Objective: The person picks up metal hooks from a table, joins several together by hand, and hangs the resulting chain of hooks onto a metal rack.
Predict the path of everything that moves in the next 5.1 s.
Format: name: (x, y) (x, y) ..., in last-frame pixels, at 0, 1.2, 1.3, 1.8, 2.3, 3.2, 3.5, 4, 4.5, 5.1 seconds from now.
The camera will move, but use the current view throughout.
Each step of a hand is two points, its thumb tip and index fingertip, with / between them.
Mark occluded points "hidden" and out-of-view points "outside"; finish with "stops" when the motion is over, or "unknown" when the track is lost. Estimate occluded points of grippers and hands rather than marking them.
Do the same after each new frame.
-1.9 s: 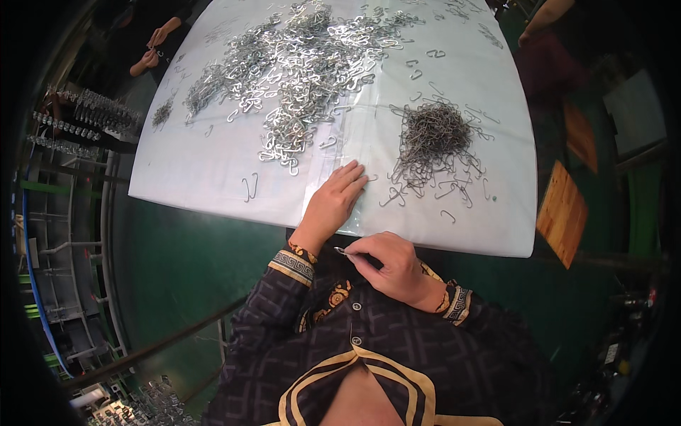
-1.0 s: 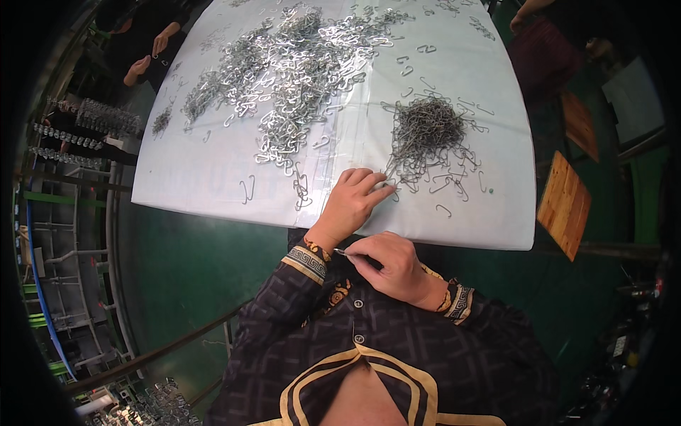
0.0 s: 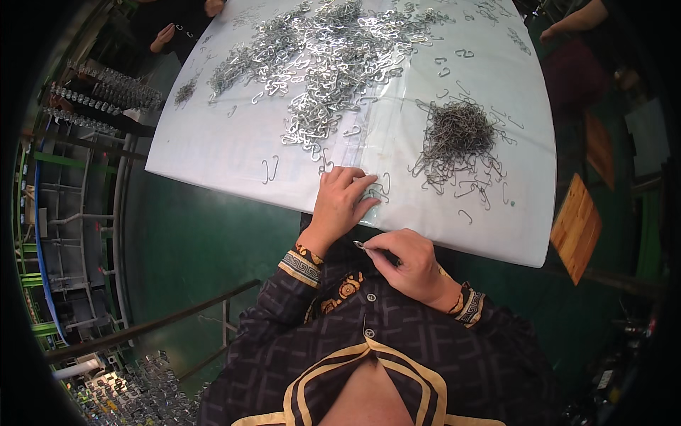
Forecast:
chain of linked metal hooks: (360, 245) (361, 243) (362, 242) (359, 241) (371, 231) (354, 245) (350, 241) (358, 228) (359, 230) (364, 242)
thin wire hook: hidden hidden hidden (377, 194) (353, 198) hidden hidden hidden hidden hidden
flat silver hook: (352, 132) (352, 132) (352, 132) (352, 132) (352, 132) (352, 132) (357, 131) (353, 208) hidden hidden
left hand: (374, 200)/(374, 180) (326, 172)/(323, 158) (330, 169)/(326, 152) (368, 200)/(375, 192) (348, 203)/(345, 201) (345, 241)/(343, 239) (344, 240)/(341, 238) (352, 230)/(350, 227) (317, 151)/(294, 130) (356, 79)/(346, 69)
right hand: (371, 249)/(373, 246) (373, 250)/(374, 245) (373, 249)/(374, 244) (371, 248)/(373, 243) (378, 238)/(379, 230) (372, 155)/(373, 142) (362, 133)/(367, 127) (362, 212)/(362, 211) (365, 234)/(367, 231) (369, 245)/(371, 240)

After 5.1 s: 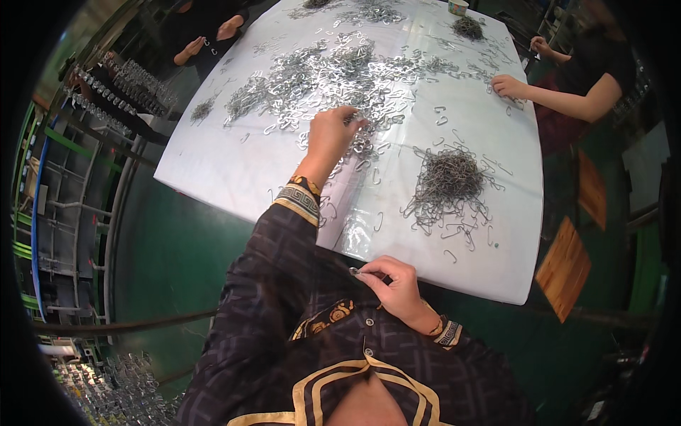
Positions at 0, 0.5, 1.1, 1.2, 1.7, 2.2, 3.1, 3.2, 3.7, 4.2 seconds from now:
chain of linked metal hooks: (355, 272) (350, 274) (351, 277) (351, 277) (352, 281) (348, 285) (346, 295) (347, 293) (358, 284) (363, 269)
thin wire hook: hidden hidden hidden hidden hidden hidden hidden hidden (417, 215) (352, 238)
left hand: (363, 122)/(355, 112) (373, 169)/(378, 163) (380, 189)/(384, 185) (382, 188)/(389, 181) (424, 218)/(431, 212) (403, 228)/(416, 222) (377, 247)/(380, 239) (353, 225)/(355, 217) (407, 234)/(401, 233) (351, 241)/(347, 242)
right hand: (360, 275)/(362, 271) (357, 280)/(361, 275) (359, 281)/(364, 277) (359, 281)/(364, 278) (357, 286)/(362, 281) (358, 289)/(361, 283) (355, 296)/(359, 292) (356, 296)/(360, 291) (364, 288)/(367, 284) (367, 274)/(369, 271)

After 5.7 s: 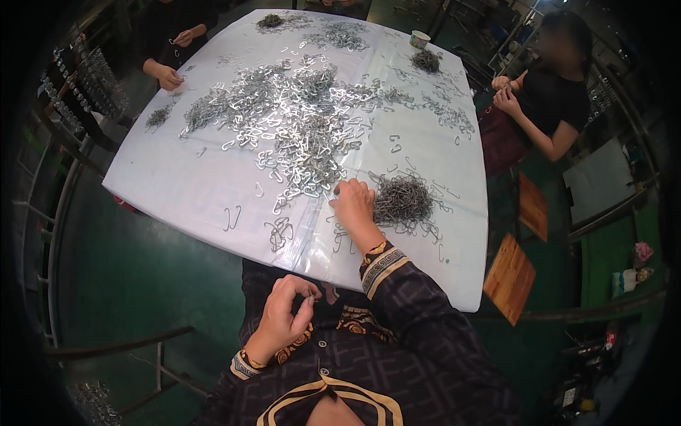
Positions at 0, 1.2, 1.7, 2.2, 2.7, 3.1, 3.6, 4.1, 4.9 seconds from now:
chain of linked metal hooks: (313, 299) (319, 284) (324, 289) (320, 282) (315, 287) (315, 297) (298, 298) (295, 297) (299, 293)
thin wire hook: hidden hidden (348, 215) (308, 272) hidden hidden hidden hidden hidden
left hand: (310, 301)/(306, 297) (310, 280)/(310, 274) (334, 220)/(332, 220) (306, 271)/(302, 272) (307, 286)/(303, 285) (307, 295)/(304, 293) stops
right hand: (332, 203)/(337, 196) (328, 287)/(330, 282) (332, 292)/(335, 288) (328, 285)/(332, 282) (321, 292)/(323, 287) (316, 220)/(318, 196) (307, 187)/(304, 177) (319, 180)/(319, 177) (332, 192)/(336, 190)

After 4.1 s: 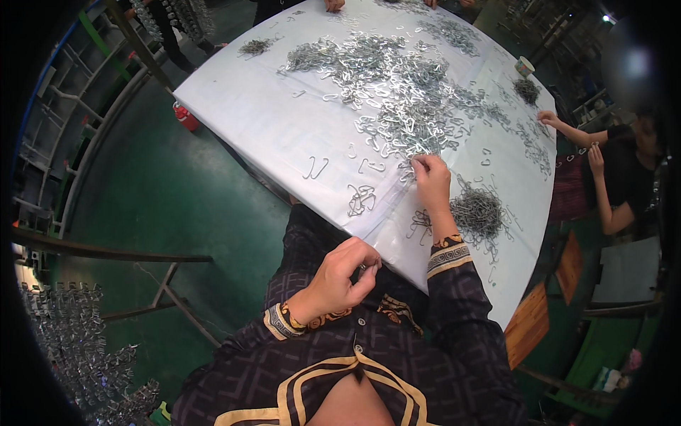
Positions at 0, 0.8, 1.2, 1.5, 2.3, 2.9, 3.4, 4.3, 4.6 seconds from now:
chain of linked metal hooks: (365, 268) (371, 266) (370, 269) (368, 265) (389, 265) (384, 258) (372, 267) (377, 274) (373, 274)
flat silver hook: (376, 166) (376, 166) (376, 166) (379, 170) (393, 249) hidden hidden hidden hidden
thin wire hook: (363, 165) (363, 165) (363, 165) (363, 165) (363, 165) (363, 165) (358, 169) (349, 177) (295, 160)
left hand: (371, 269)/(374, 264) (373, 269)/(376, 264) (374, 270)/(376, 266) (367, 264)/(369, 261) (381, 264)/(383, 259) (364, 201)/(365, 172) (373, 197)/(374, 190) (349, 176)/(346, 173) (296, 156)/(292, 154)
right hand: (412, 164)/(412, 161) (420, 180)/(423, 180) (385, 173)/(389, 164) (384, 175)/(386, 170) (398, 255)/(397, 253) (387, 266)/(388, 263) (377, 275)/(379, 269) (381, 280)/(383, 276) (379, 280)/(381, 276)

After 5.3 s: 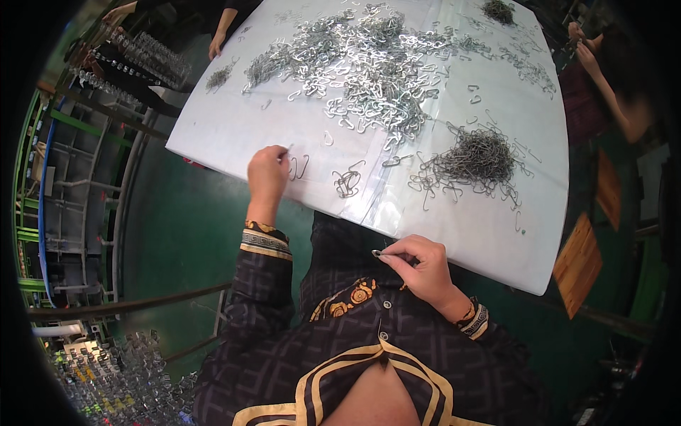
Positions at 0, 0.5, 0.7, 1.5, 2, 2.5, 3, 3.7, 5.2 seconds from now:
chain of linked metal hooks: (377, 253) (370, 256) (372, 256) (372, 257) (374, 257) (376, 256) (382, 243) (381, 240) (394, 234)
thin wire hook: hidden hidden hidden hidden hidden (424, 179) (381, 190) (375, 229) hidden
left hand: (289, 157)/(288, 153) (352, 178)/(354, 173) (396, 198)/(400, 193) (386, 187)/(384, 184) (406, 188)/(405, 186) (416, 196)/(414, 195) (382, 191)/(382, 192) (373, 236)/(371, 233) (383, 201)/(383, 196)
right hand: (384, 258)/(386, 254) (379, 260)/(380, 256) (380, 261)/(383, 256) (380, 262)/(383, 258) (382, 262)/(385, 258) (382, 262)/(385, 257) (388, 250)/(390, 245) (393, 234)/(394, 229) (403, 239)/(402, 234)

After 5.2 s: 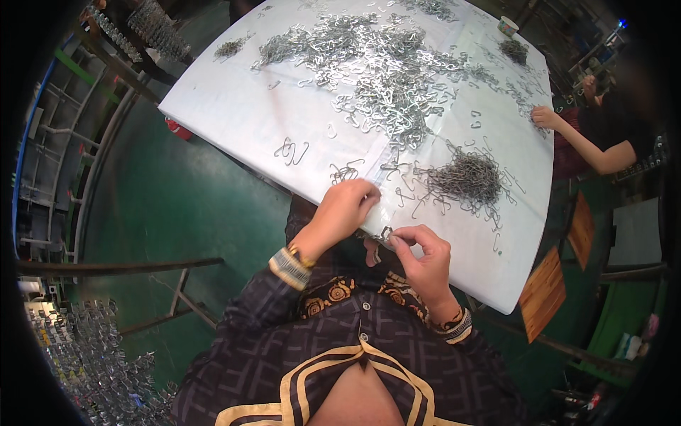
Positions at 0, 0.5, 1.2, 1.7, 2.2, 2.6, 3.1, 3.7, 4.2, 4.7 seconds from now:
chain of linked metal hooks: (385, 234) (382, 248) (381, 243) (382, 235) (379, 239) (374, 243) (372, 242) (378, 241) (388, 250) (385, 253)
thin wire hook: hidden hidden (401, 174) (382, 221) hidden hidden hidden hidden hidden hidden
flat silver hook: hidden hidden hidden hidden hidden hidden (406, 151) (398, 193) (390, 241) hidden
left hand: (375, 201)/(376, 196) (362, 183)/(360, 184) (397, 181)/(396, 178) (378, 229)/(379, 227) (373, 232)/(375, 231) (367, 238)/(371, 235) (366, 235)/(369, 232) (376, 230)/(378, 227) (382, 246)/(383, 240) (395, 201)/(389, 196)
right hand: (393, 240)/(393, 235) (389, 253)/(390, 248) (389, 249)/(390, 244) (387, 241)/(388, 237) (411, 191)/(413, 183) (407, 171)/(407, 165) (397, 159)/(399, 148) (402, 197)/(402, 195) (393, 244)/(397, 242) (387, 257)/(392, 253)

